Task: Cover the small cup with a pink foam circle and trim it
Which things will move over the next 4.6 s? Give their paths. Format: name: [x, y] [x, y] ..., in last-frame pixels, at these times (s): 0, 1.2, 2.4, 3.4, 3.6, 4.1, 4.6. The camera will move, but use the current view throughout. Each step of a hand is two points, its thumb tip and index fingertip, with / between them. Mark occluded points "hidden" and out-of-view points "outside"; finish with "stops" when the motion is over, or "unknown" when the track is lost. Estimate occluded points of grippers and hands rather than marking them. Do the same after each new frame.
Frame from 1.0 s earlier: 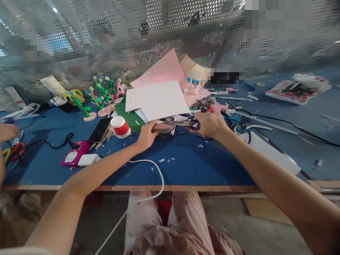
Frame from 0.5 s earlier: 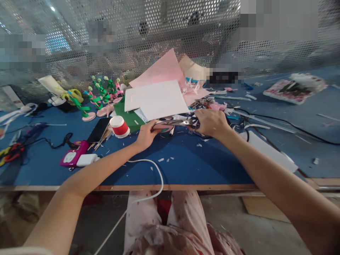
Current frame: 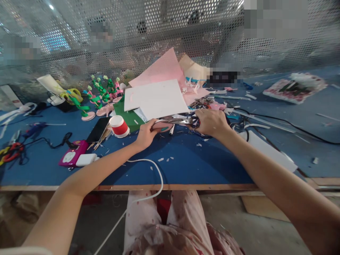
left hand: [160, 129]/[160, 126] [160, 128]/[160, 126] [159, 127]/[160, 124] [156, 128]/[161, 120] [156, 128]/[161, 120] [156, 129]/[162, 120] [156, 129]/[164, 119]

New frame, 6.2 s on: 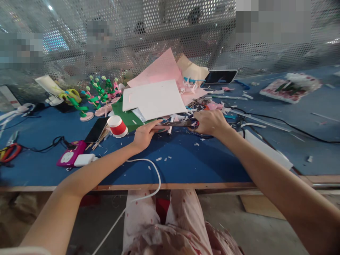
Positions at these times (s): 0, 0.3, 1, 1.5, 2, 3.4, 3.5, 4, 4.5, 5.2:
pink and white foam disc: [161, 127] [161, 128] [157, 122] [155, 120] [156, 122] [157, 125] stops
large dark-handled scissors: [185, 124] [183, 125] [189, 112] [185, 116] [182, 120] stops
left hand: [154, 130]/[162, 120] [155, 130]/[163, 120] [157, 124]/[155, 111] [157, 123]/[149, 110] [160, 124]/[150, 119] [162, 127]/[154, 123] stops
right hand: [188, 127]/[195, 118] [186, 126]/[192, 117] [189, 117]/[199, 115] [182, 120]/[194, 118] [179, 123]/[190, 122] [183, 124]/[193, 119] stops

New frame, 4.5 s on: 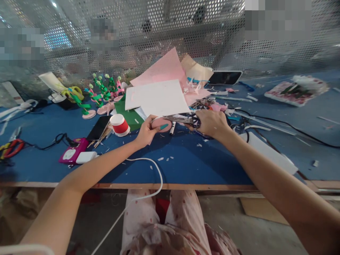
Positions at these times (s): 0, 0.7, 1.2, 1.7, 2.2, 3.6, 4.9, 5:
large dark-handled scissors: [187, 120] [188, 120] [188, 121] [188, 119] [188, 121] [191, 114] [200, 111] [197, 114]
right hand: [186, 124]/[195, 117] [187, 124]/[197, 118] [187, 125]/[196, 118] [187, 124]/[197, 119] [186, 125]/[196, 123] [190, 116]/[196, 117] [186, 119]/[194, 117] [187, 119]/[198, 117]

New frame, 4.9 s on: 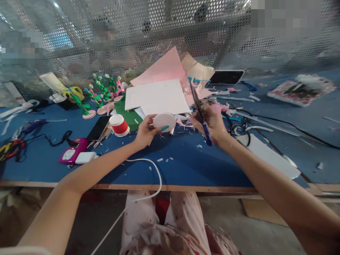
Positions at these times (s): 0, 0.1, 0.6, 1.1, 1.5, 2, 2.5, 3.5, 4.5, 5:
large dark-handled scissors: [200, 111] [197, 114] [187, 121] [185, 124] [186, 123] [190, 118] [187, 122] [192, 116] [188, 123] [188, 122]
right hand: [186, 119]/[194, 117] [187, 119]/[198, 118] [181, 125]/[191, 125] [182, 127]/[188, 127] [184, 127]/[189, 125] [185, 122]/[192, 123] [183, 127]/[191, 125] [187, 120]/[194, 120] [186, 127]/[193, 124] [186, 125]/[193, 124]

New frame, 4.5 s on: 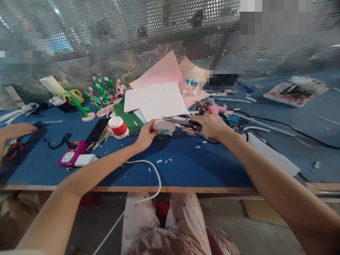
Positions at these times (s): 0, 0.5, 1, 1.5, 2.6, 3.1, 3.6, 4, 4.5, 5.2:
pink and white foam disc: [164, 126] [164, 126] [164, 126] [163, 125] [161, 123] [155, 120] [158, 121] stops
large dark-handled scissors: [187, 124] [187, 123] [187, 123] [187, 124] [192, 115] [188, 119] [189, 118] [187, 120] [185, 122] [183, 124]
left hand: [162, 132]/[162, 122] [162, 131]/[162, 122] [162, 131]/[161, 122] [162, 131]/[161, 123] [163, 127]/[156, 115] [155, 121]/[152, 113] [156, 122]/[153, 116] [157, 124]/[153, 113] [159, 125]/[156, 118] [161, 126]/[156, 120]
right hand: [185, 128]/[191, 126] [185, 126]/[192, 125] [184, 129]/[192, 125] [184, 127]/[192, 125] [188, 117]/[197, 117] [184, 121]/[194, 119] [184, 120]/[194, 120] [184, 121]/[194, 120] [181, 125]/[190, 124] [178, 128]/[187, 124]

